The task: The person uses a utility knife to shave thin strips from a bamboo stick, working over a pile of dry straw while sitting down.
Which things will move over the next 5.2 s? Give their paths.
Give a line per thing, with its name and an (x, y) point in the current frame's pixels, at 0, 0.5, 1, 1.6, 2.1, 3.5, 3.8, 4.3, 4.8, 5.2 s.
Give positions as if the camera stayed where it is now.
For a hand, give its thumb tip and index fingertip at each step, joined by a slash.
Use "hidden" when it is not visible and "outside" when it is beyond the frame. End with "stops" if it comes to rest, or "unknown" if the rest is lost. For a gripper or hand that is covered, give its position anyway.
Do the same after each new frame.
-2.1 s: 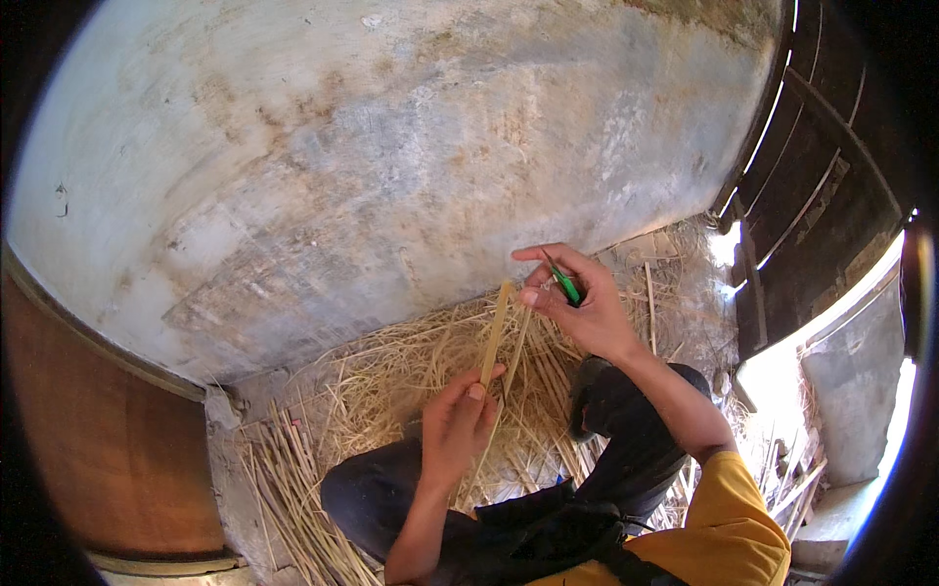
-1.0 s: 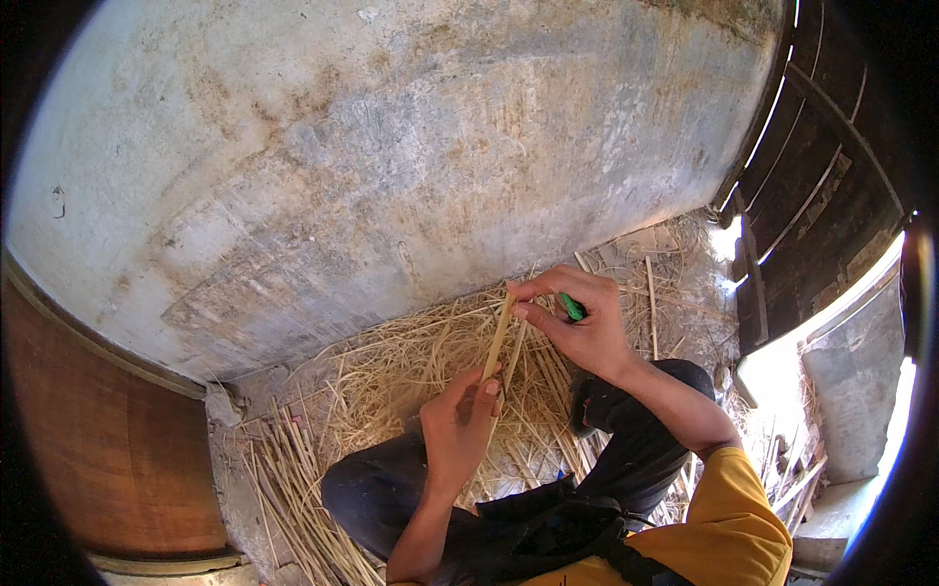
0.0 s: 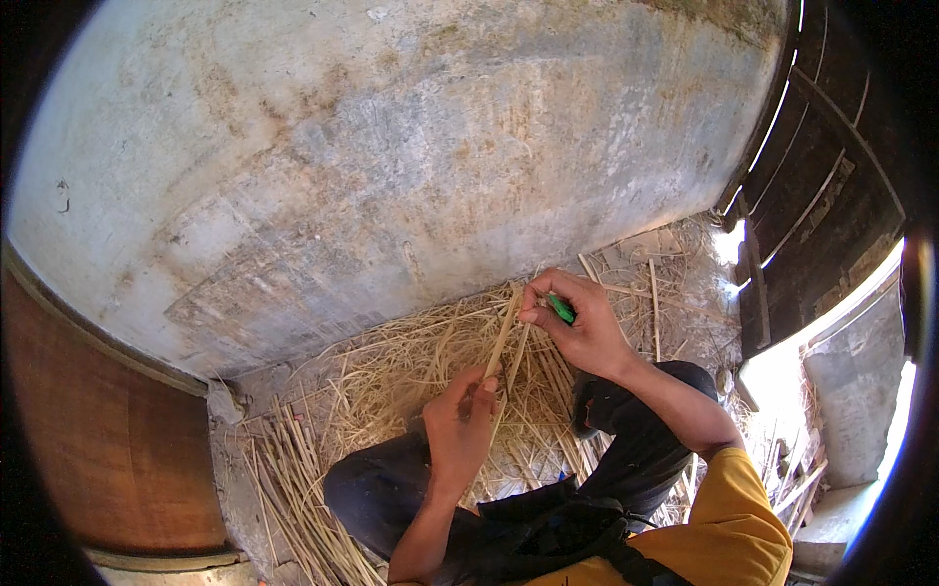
green utility knife: (562, 309) (564, 299) (547, 325) (610, 229) (548, 334) (573, 290) (534, 346) (528, 354) (526, 348) (597, 228)
thin bamboo strip: (489, 372) (485, 370) (482, 370) (517, 382) (491, 383) (479, 374) (479, 377) (478, 378) (473, 373) (489, 388)
left hand: (491, 382)/(492, 370) (488, 378)/(499, 366) (483, 380)/(492, 368) (510, 399)/(512, 384) (493, 392)/(491, 366) (480, 380)/(490, 365) (480, 382)/(491, 374) (477, 383)/(492, 387) (473, 381)/(480, 384) (481, 394)/(490, 396)
right hand: (526, 314)/(533, 303) (530, 313)/(538, 276) (519, 339)/(526, 314) (580, 228)/(584, 222) (516, 355)/(526, 325) (544, 292)/(555, 282) (504, 367)/(512, 337) (498, 374)/(506, 347) (495, 363)/(505, 340) (559, 234)/(566, 230)

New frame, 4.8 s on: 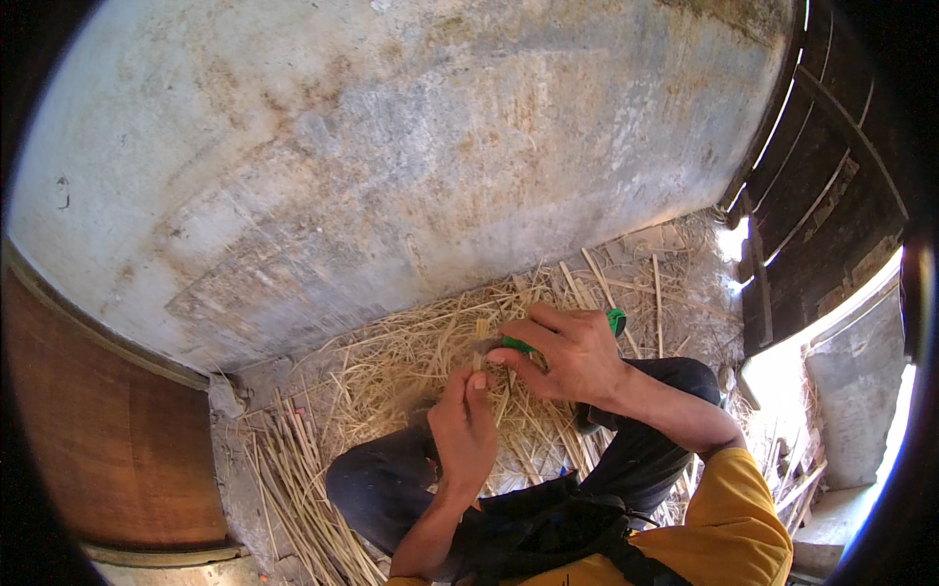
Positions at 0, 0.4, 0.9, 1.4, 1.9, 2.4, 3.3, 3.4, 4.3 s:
green utility knife: (531, 343) (604, 222) (550, 310) (556, 311) (574, 288) (646, 236) (625, 250) (625, 251) (551, 315)
thin bamboo strip: (477, 368) (492, 382) (496, 374) (499, 370) (508, 366) (539, 317) (551, 292) (545, 293) (428, 374)
left hand: (477, 376)/(483, 378) (485, 388)/(494, 391) (492, 376)/(512, 369) (498, 375)/(512, 362) (504, 382)/(502, 359) (486, 412)/(490, 400) (462, 392)/(480, 355) (468, 400)/(473, 354) (422, 383)/(430, 376)
right hand: (500, 358)/(509, 335) (564, 227)/(572, 224) (508, 336)/(496, 320) (511, 334)/(502, 318) (532, 295)/(522, 285) (627, 202)/(618, 191) (597, 224)/(585, 208) (597, 224)/(585, 208) (519, 331)/(514, 310)

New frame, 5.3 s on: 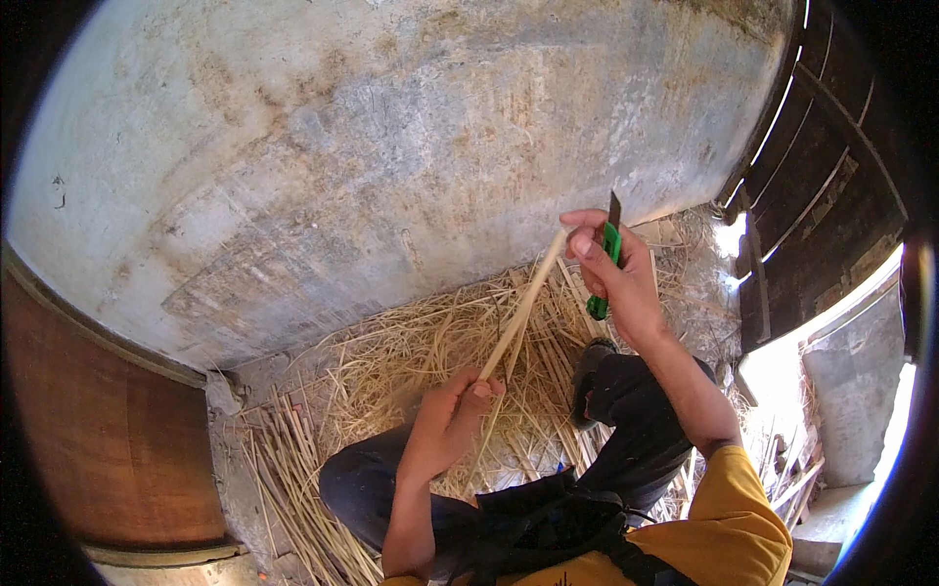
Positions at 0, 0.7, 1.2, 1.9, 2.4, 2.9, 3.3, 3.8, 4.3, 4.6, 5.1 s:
green utility knife: (609, 253) (546, 320) (567, 293) (607, 218) (582, 266) (548, 329) (545, 332) (549, 317) (625, 210) (584, 258) (576, 271)
thin bamboo strip: (512, 328) (487, 332) (494, 334) (497, 334) (512, 341) (490, 326) (486, 326) (486, 330) (515, 350) (509, 346) (495, 321)
left hand: (485, 382)/(497, 386) (480, 377)/(489, 384) (480, 383)/(486, 389) (485, 380)/(492, 381) (495, 378)/(501, 369) (484, 373)/(489, 362) (481, 375)/(484, 364) (481, 375)/(483, 366) (500, 386)/(496, 374) (501, 384)/(490, 368) (478, 375)/(476, 366)
right hand: (572, 244)/(568, 234) (517, 342)/(523, 323) (537, 301)/(544, 284) (582, 217)/(588, 208) (540, 268)/(540, 253) (512, 355)/(511, 336) (517, 358)/(502, 339) (517, 340)/(511, 326) (594, 202)/(596, 195) (554, 260)/(548, 249) (557, 279)/(558, 259)

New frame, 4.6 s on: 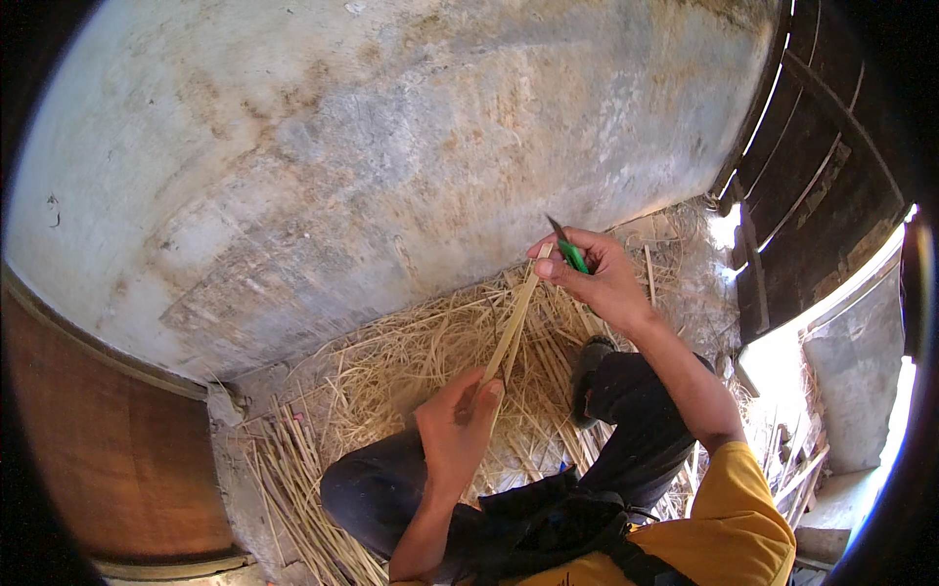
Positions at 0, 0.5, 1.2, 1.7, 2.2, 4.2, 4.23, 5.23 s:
green utility knife: (574, 258) (566, 272) (543, 316) (554, 282) (584, 224) (530, 335) (530, 335) (569, 237)
thin bamboo strip: (502, 349) (487, 324) (482, 318) (483, 319) (495, 322) (480, 313) (480, 313) (494, 318)
left hand: (496, 387)/(485, 371) (472, 379)/(470, 370) (472, 380)/(480, 371) (471, 379)/(478, 372) (477, 382)/(481, 376) (475, 378)/(481, 367) (475, 378)/(482, 366) (486, 379)/(493, 371)
right hand: (544, 262)/(538, 250) (547, 280)/(548, 260) (508, 335)/(513, 319) (521, 294)/(529, 279) (563, 213)/(572, 211) (496, 349)/(503, 330) (496, 349)/(503, 330) (542, 231)/(555, 223)

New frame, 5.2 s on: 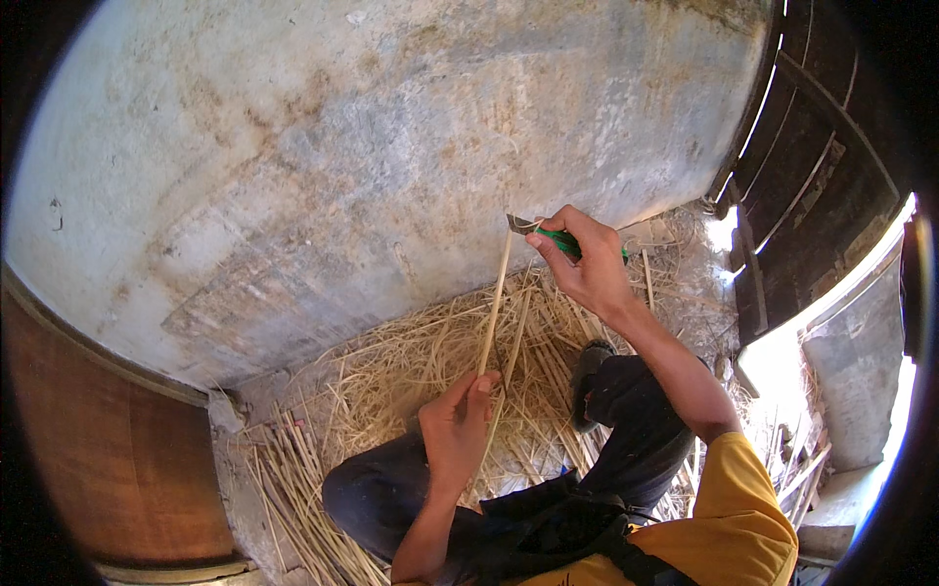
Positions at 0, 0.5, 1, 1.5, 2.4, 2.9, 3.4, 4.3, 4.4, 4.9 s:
green utility knife: (563, 242) (564, 264) (602, 234) (528, 324) (534, 325) (531, 317) (542, 294) (586, 207) (620, 178) (585, 237)
thin bamboo strip: (491, 322) (503, 323) (528, 307) (481, 280) (482, 278) (479, 279) (485, 277) (515, 296) (525, 296) (524, 299)
left hand: (485, 381)/(491, 374) (487, 385)/(505, 382) (485, 391)/(484, 384) (464, 377)/(474, 378) (470, 384)/(467, 384) (464, 381)/(466, 384) (466, 381)/(465, 385) (486, 389)/(479, 392) (489, 394)/(484, 396) (493, 389)/(483, 385)
right hand: (537, 237)/(550, 228) (542, 236)/(526, 234) (577, 208)/(567, 204) (505, 341)/(511, 304) (500, 336)/(510, 321) (500, 327)/(510, 309) (507, 302)/(519, 289) (567, 193)/(581, 195) (599, 170)/(610, 175) (550, 225)/(539, 220)

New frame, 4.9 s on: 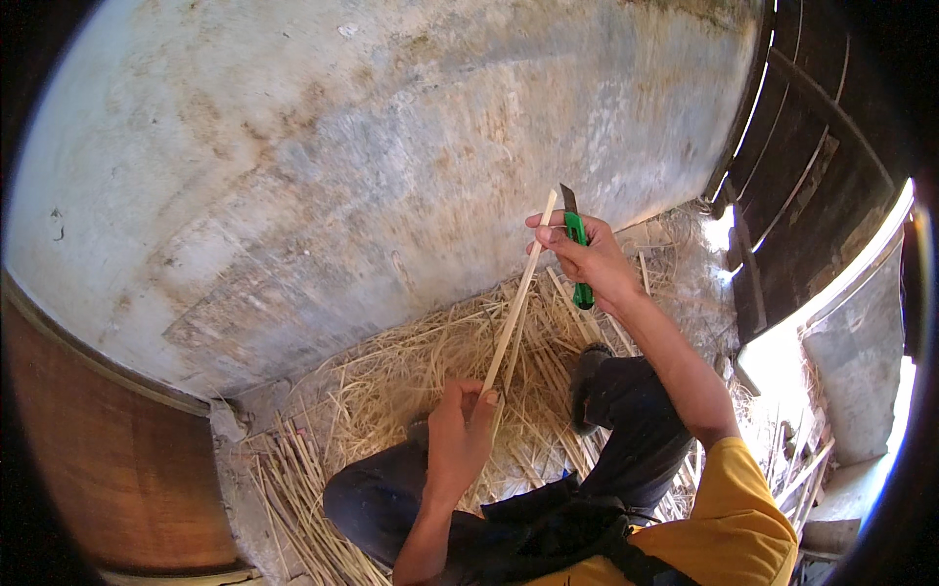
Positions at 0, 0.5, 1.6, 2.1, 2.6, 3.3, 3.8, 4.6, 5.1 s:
green utility knife: (577, 242) (555, 253) (528, 338) (530, 315) (602, 206) (555, 263) (523, 343) (539, 309) (527, 330)
thin bamboo strip: (518, 305) (490, 306) (475, 302) (478, 305) (511, 313) (498, 320) (475, 312) stops
left hand: (489, 394)/(479, 390) (470, 386)/(465, 390) (466, 387)/(466, 394) (467, 387)/(464, 395) (490, 396)/(485, 404) (486, 387)/(487, 384) (472, 388)/(474, 385) stops
right hand: (541, 231)/(531, 226) (535, 254)/(527, 237) (490, 362)/(503, 348) (497, 328)/(514, 318) (575, 193)/(581, 196) (524, 272)/(517, 252) (495, 356)/(500, 336) (509, 319)/(519, 302) (500, 343)/(507, 330)

